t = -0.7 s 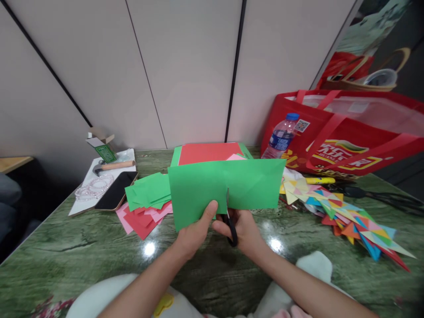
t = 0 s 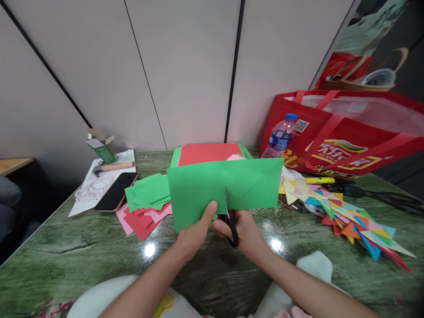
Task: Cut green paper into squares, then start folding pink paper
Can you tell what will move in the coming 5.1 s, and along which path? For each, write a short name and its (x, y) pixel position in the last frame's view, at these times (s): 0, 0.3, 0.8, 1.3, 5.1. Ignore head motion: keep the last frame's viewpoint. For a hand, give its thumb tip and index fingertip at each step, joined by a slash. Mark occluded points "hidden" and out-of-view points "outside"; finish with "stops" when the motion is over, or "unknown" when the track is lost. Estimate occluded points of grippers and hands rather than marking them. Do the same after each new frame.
black-handled scissors: (230, 223) (231, 223) (225, 221) (238, 215) (223, 225)
green paper sheet: (208, 189) (208, 189) (207, 187) (190, 177) (191, 186)
left hand: (213, 203)/(205, 197) (212, 203)/(205, 195) (208, 198)/(202, 199) (189, 184)/(184, 196) (204, 195)/(200, 194)
right hand: (211, 224)/(216, 217) (209, 226)/(215, 218) (208, 227)/(212, 218) (221, 210)/(226, 202) (207, 234)/(210, 222)

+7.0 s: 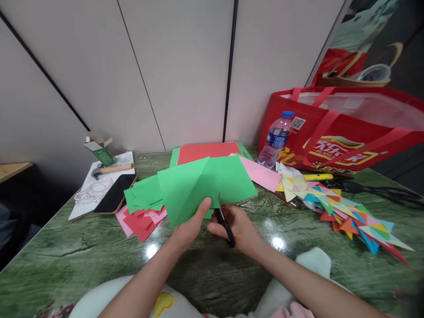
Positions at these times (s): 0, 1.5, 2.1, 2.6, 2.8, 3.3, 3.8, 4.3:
black-handled scissors: (223, 221) (225, 221) (224, 221) (223, 220) (223, 218) (225, 216) (218, 228) (217, 225)
green paper sheet: hidden (196, 187) (197, 186) (194, 185) (193, 185) (186, 182) (196, 180) (184, 179)
green paper square offcut: hidden hidden hidden (231, 179) (230, 179) (218, 178) (218, 193) (300, 228)
right hand: (206, 229)/(214, 217) (207, 225)/(213, 218) (207, 226)/(212, 218) (208, 220)/(212, 220) (209, 218)/(212, 219) (211, 216)/(216, 218) (203, 234)/(211, 232) (206, 229)/(212, 226)

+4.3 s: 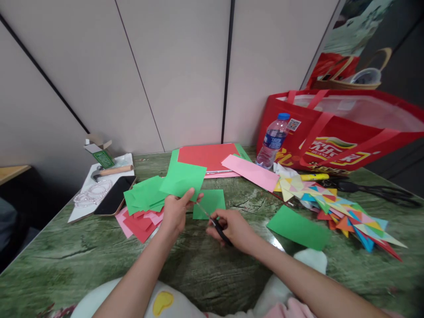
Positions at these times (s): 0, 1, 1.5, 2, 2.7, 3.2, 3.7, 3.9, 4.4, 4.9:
black-handled scissors: (216, 225) (245, 201) (245, 201) (227, 220) (221, 216) (227, 204) (236, 200) (236, 198) (239, 195) (241, 194)
green paper sheet: (184, 180) (195, 190) (199, 192) (212, 193) (153, 188) (149, 192) stops
green paper square offcut: (298, 228) (298, 228) (288, 223) (218, 200) (153, 190) hidden hidden hidden hidden hidden
folded green paper strip: (210, 203) (210, 203) (210, 203) (210, 203) (210, 203) (209, 205) (211, 206) (205, 205) (210, 197) (213, 193)
left hand: (198, 189)/(195, 192) (208, 198)/(206, 199) (210, 200)/(209, 198) (226, 223)/(225, 207) (161, 182)/(161, 186) (199, 193)/(195, 190) (195, 192)/(192, 189) (198, 195)/(193, 189) (200, 193)/(191, 180) (196, 189)/(195, 185)
right hand: (206, 230)/(211, 227) (260, 208)/(253, 200) (259, 208)/(252, 201) (219, 219)/(224, 214) (223, 222)/(216, 214) (225, 212)/(223, 202) (225, 201)/(232, 194) (225, 199)/(233, 194) (227, 197)/(234, 192) (230, 194)/(236, 190)

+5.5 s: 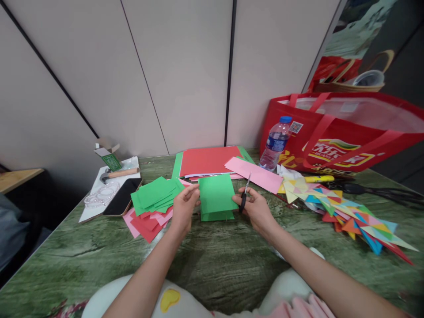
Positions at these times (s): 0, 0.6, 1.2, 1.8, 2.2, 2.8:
black-handled scissors: (244, 195) (245, 192) (260, 187) (263, 188) (257, 189) (220, 228)
folded green paper strip: (217, 193) (218, 189) (221, 188) (228, 182) (211, 186) (188, 179)
left hand: (201, 191)/(200, 186) (211, 195)/(209, 203) (202, 190)/(200, 197) (209, 210)/(211, 179) (212, 195)/(211, 188) (190, 183)/(196, 176)
right hand: (233, 196)/(240, 192) (237, 192)/(235, 194) (244, 189)/(254, 184) (250, 185)/(258, 184) (243, 190)/(251, 185) (212, 238)/(212, 226)

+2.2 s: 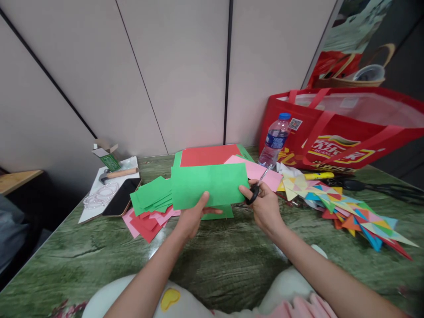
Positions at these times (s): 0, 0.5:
black-handled scissors: (256, 187) (219, 227)
folded green paper strip: (209, 185) (186, 178)
left hand: (211, 194)/(210, 187) (188, 182)/(195, 175)
right hand: (242, 188)/(250, 183) (211, 237)/(211, 225)

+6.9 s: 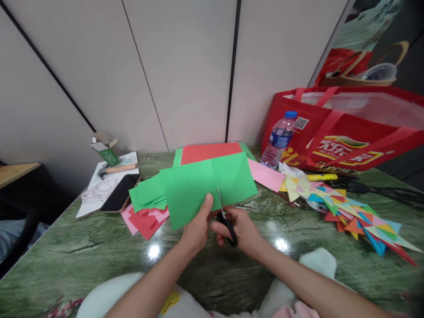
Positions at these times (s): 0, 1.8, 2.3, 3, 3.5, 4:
black-handled scissors: (225, 222) (224, 225) (248, 198) (249, 203) (244, 203) (233, 210)
folded green paper strip: (209, 186) (189, 177) (210, 194) (226, 198) (220, 185) (201, 177)
left hand: (214, 196)/(224, 200) (195, 184)/(193, 187) (209, 193)/(208, 194) (231, 224)/(231, 202) (217, 200)/(221, 195) (203, 188)/(207, 188)
right hand: (210, 228)/(212, 220) (209, 235)/(212, 226) (235, 193)/(239, 186) (236, 193)/(235, 192) (235, 197)/(239, 200) (222, 211)/(219, 205)

